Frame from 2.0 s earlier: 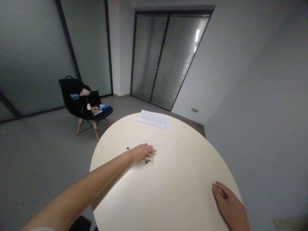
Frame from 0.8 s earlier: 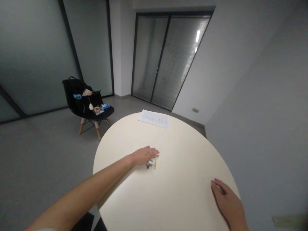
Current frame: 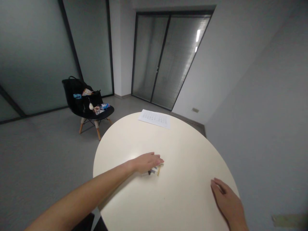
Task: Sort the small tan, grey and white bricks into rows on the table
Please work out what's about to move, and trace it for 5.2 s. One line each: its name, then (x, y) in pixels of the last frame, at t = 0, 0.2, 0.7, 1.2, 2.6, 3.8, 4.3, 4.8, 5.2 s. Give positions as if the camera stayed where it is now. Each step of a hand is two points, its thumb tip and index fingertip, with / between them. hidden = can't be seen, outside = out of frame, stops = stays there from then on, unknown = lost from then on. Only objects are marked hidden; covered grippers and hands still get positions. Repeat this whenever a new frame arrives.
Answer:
pile of small tan, grey and white bricks: (154, 170) (154, 170) (149, 167) (155, 171) (134, 135) (156, 162) (156, 169) stops
left hand: (161, 162)/(165, 164) (160, 160)/(166, 163) (132, 134)/(143, 133) (161, 187)/(167, 167) (119, 120)/(130, 118) (162, 156)/(164, 160) (153, 143)/(162, 140) (129, 128)/(142, 126) (133, 130)/(146, 129)

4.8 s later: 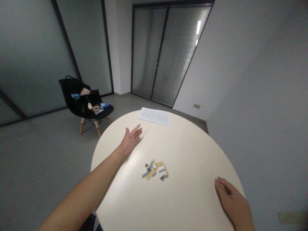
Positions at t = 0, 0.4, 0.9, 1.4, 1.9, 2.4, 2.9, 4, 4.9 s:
pile of small tan, grey and white bricks: (155, 171) (155, 171) (155, 171) (155, 172) (156, 173) (156, 174) (156, 174) (156, 174) (163, 181)
left hand: (126, 128)/(140, 125) (131, 129)/(144, 128) (127, 124)/(141, 125) (143, 139)/(156, 144) (143, 141)/(158, 146) (135, 136)/(150, 138) (138, 138)/(153, 141) (139, 139)/(154, 142) (170, 193)/(176, 171)

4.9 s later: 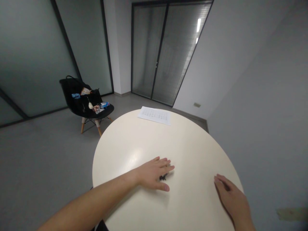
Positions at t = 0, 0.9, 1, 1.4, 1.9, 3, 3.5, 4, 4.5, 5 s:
pile of small tan, grey and white bricks: (163, 176) (161, 172) (161, 172) (161, 172) (161, 172) (164, 177) (146, 151) (136, 137) (132, 135) (137, 132)
left hand: (169, 188)/(175, 167) (168, 186)/(172, 158) (168, 184)/(171, 157) (167, 181)/(170, 154) (153, 153)/(159, 143) (171, 197)/(176, 171) (160, 153)/(161, 146) (138, 126)/(142, 124) (132, 151)/(134, 130) (142, 139)/(141, 129)
right hand: (216, 179)/(215, 178) (216, 179)/(216, 178) (216, 179)/(216, 178) (216, 179)/(215, 178) (216, 179)/(216, 178) (216, 179)/(216, 177) (216, 179)/(216, 177) (194, 175)/(194, 169) (148, 144)/(146, 143) (149, 162)/(146, 162)

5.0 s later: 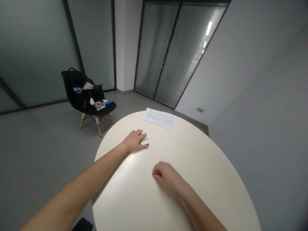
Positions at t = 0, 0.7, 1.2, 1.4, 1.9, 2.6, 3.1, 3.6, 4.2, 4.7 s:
left hand: (148, 147)/(147, 135) (151, 148)/(150, 135) (154, 141)/(150, 131) (154, 139)/(150, 132) (152, 134)/(149, 129) (155, 193)/(158, 171) (158, 205)/(160, 179) unknown
right hand: (157, 177)/(154, 177) (165, 150)/(163, 148) (186, 167)/(184, 165) (187, 168)/(184, 166) (187, 168)/(184, 167) (197, 211)/(199, 191) (185, 214)/(186, 191) unknown

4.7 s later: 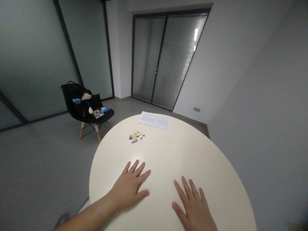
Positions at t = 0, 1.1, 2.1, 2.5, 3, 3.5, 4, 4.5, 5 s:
pile of small tan, grey and white bricks: (136, 137) (136, 137) (137, 136) (139, 138) (141, 150) (149, 171) stops
right hand: (174, 203)/(174, 182) (196, 191)/(195, 190) (192, 190)/(191, 188) (192, 190)/(191, 188) (193, 191)/(192, 188) (194, 193)/(193, 189) (194, 192)/(192, 189) (191, 190)/(190, 188) (191, 189)/(190, 188)

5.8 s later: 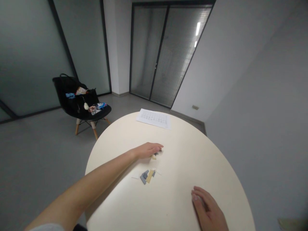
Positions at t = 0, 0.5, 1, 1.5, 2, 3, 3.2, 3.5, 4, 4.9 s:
pile of small tan, grey and white bricks: (147, 176) (150, 177) (150, 177) (153, 190) (161, 198) stops
left hand: (160, 148)/(165, 148) (159, 165)/(168, 164) (163, 151)/(168, 150) (170, 185)/(175, 176) (130, 158)/(143, 152) (151, 163)/(153, 165) (148, 178)/(148, 178) (149, 186)/(151, 184) (151, 186)/(151, 184) (161, 183)/(160, 183)
right hand: (195, 197)/(193, 192) (195, 198)/(193, 194) (196, 198)/(193, 194) (196, 198)/(194, 194) (196, 198)/(194, 194) (193, 189)/(190, 184) (190, 181)/(187, 180) (188, 179)/(185, 179) (187, 181)/(184, 181) (169, 185)/(166, 183)

